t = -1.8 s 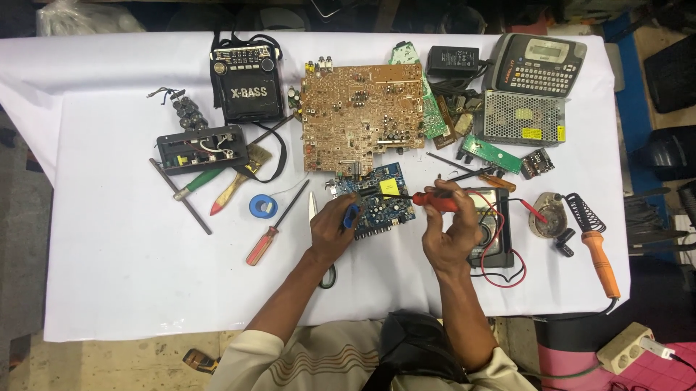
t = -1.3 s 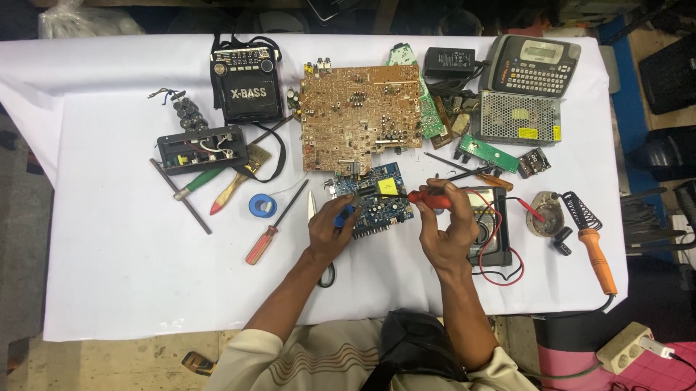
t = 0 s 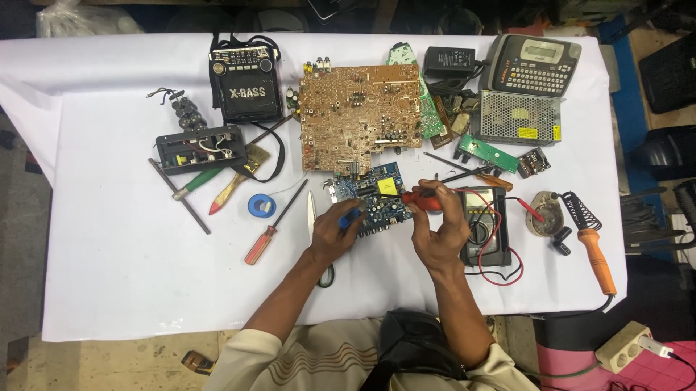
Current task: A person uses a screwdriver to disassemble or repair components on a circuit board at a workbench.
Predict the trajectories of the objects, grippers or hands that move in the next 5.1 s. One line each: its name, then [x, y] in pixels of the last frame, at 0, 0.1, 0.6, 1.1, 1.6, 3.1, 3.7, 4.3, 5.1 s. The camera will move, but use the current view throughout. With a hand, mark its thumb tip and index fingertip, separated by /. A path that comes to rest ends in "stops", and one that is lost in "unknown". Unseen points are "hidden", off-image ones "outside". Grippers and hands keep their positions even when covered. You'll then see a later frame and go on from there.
red-handled screwdriver with black shaft: [411, 198] [408, 200] [405, 200] [407, 200] [407, 198] [405, 201] [397, 203] stops
right hand: [413, 203]/[441, 185] [412, 205]/[439, 188] [407, 204]/[433, 188] [410, 204]/[437, 188] [410, 203]/[436, 186] [406, 206]/[430, 190] [400, 208]/[421, 195] stops

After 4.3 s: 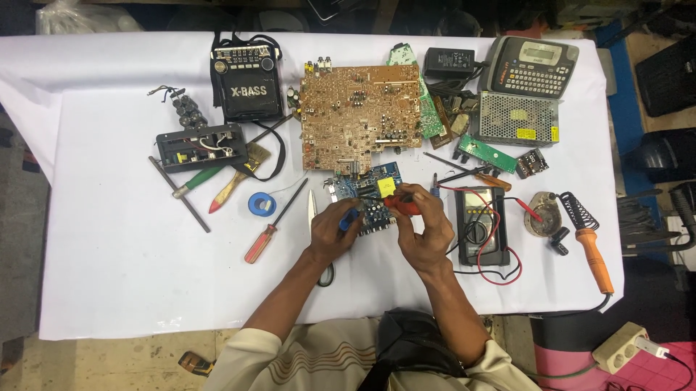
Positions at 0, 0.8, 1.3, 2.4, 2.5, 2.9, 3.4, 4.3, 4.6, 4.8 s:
right hand: [394, 207]/[416, 193] [396, 206]/[417, 193] [403, 205]/[425, 191] [397, 208]/[419, 195] [396, 207]/[419, 194] [401, 206]/[422, 194] [406, 205]/[430, 192] stops

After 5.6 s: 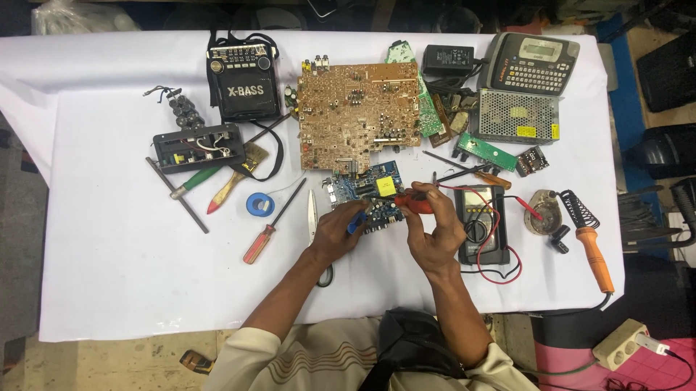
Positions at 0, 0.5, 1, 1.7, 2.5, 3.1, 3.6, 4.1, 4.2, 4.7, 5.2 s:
red-handled screwdriver with black shaft: [402, 201] [401, 203] [392, 204] [392, 206] [398, 205] [402, 202] [405, 199] [409, 197] [406, 198] [416, 197] [417, 197]
right hand: [406, 205]/[430, 191] [405, 208]/[432, 193] [394, 208]/[416, 195] [393, 211]/[416, 196] [401, 209]/[426, 195] [406, 207]/[432, 193] [410, 203]/[437, 189] [414, 203]/[443, 188] [412, 203]/[440, 188] [421, 204]/[453, 188] [419, 201]/[453, 180]

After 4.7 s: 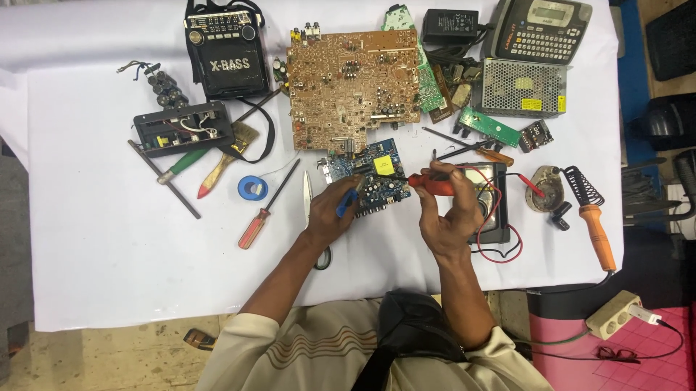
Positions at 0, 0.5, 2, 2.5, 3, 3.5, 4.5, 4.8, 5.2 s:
right hand: [421, 186]/[456, 170] [419, 184]/[457, 161] [444, 190]/[465, 162] [448, 183]/[467, 156] [442, 179]/[459, 143] [439, 178]/[464, 150] [445, 176]/[464, 154] [445, 179]/[472, 149] [439, 183]/[464, 151]

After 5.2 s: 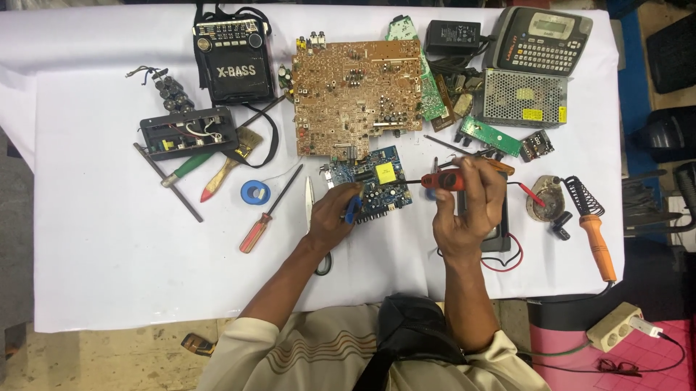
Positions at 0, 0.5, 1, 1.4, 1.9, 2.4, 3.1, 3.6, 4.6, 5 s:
red-handled screwdriver with black shaft: [428, 181] [428, 183] [431, 183] [431, 182] [430, 184] [429, 182] [416, 189] [411, 187] [422, 184] [431, 184]
right hand: [441, 190]/[466, 159] [448, 191]/[466, 165] [456, 189]/[470, 159] [462, 188]/[473, 159] [451, 193]/[466, 163] [435, 185]/[461, 160] [418, 196]/[440, 180] [413, 195]/[435, 172] [431, 192]/[458, 167] [445, 190]/[477, 163]

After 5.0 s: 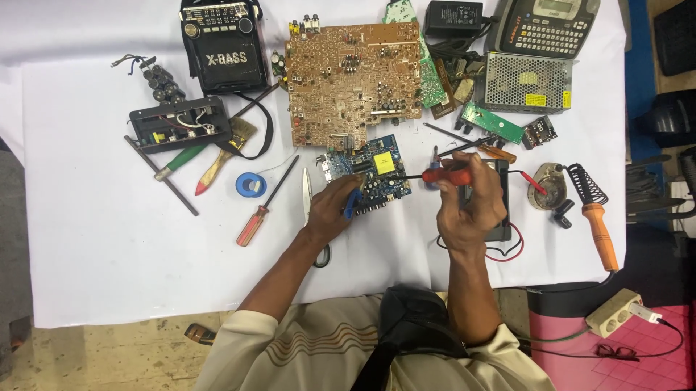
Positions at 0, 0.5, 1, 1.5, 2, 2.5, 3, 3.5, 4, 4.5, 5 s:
red-handled screwdriver with black shaft: [430, 176] [426, 178] [427, 178] [421, 181] [412, 178] [400, 182] [400, 179] [405, 179] [408, 169] stops
small blue-handled tool: [352, 201] [353, 202] [352, 201] [351, 200] [348, 201] [346, 198] [344, 194] [342, 193] [335, 192] stops
left hand: [360, 195]/[362, 181] [361, 196]/[362, 181] [363, 198]/[362, 183] [362, 194]/[360, 181] [361, 192]/[358, 180] [356, 191]/[353, 179] [352, 187]/[348, 175] [351, 185]/[346, 174] [345, 182]/[339, 170] stops
right hand: [444, 182]/[478, 154] [445, 187]/[473, 160] [447, 188]/[474, 161] [436, 192]/[462, 166] [420, 181]/[447, 158] [407, 188]/[430, 167] [401, 184]/[429, 163] [409, 185]/[434, 167] [417, 176]/[446, 159] [409, 176]/[435, 160] [412, 176]/[439, 159]

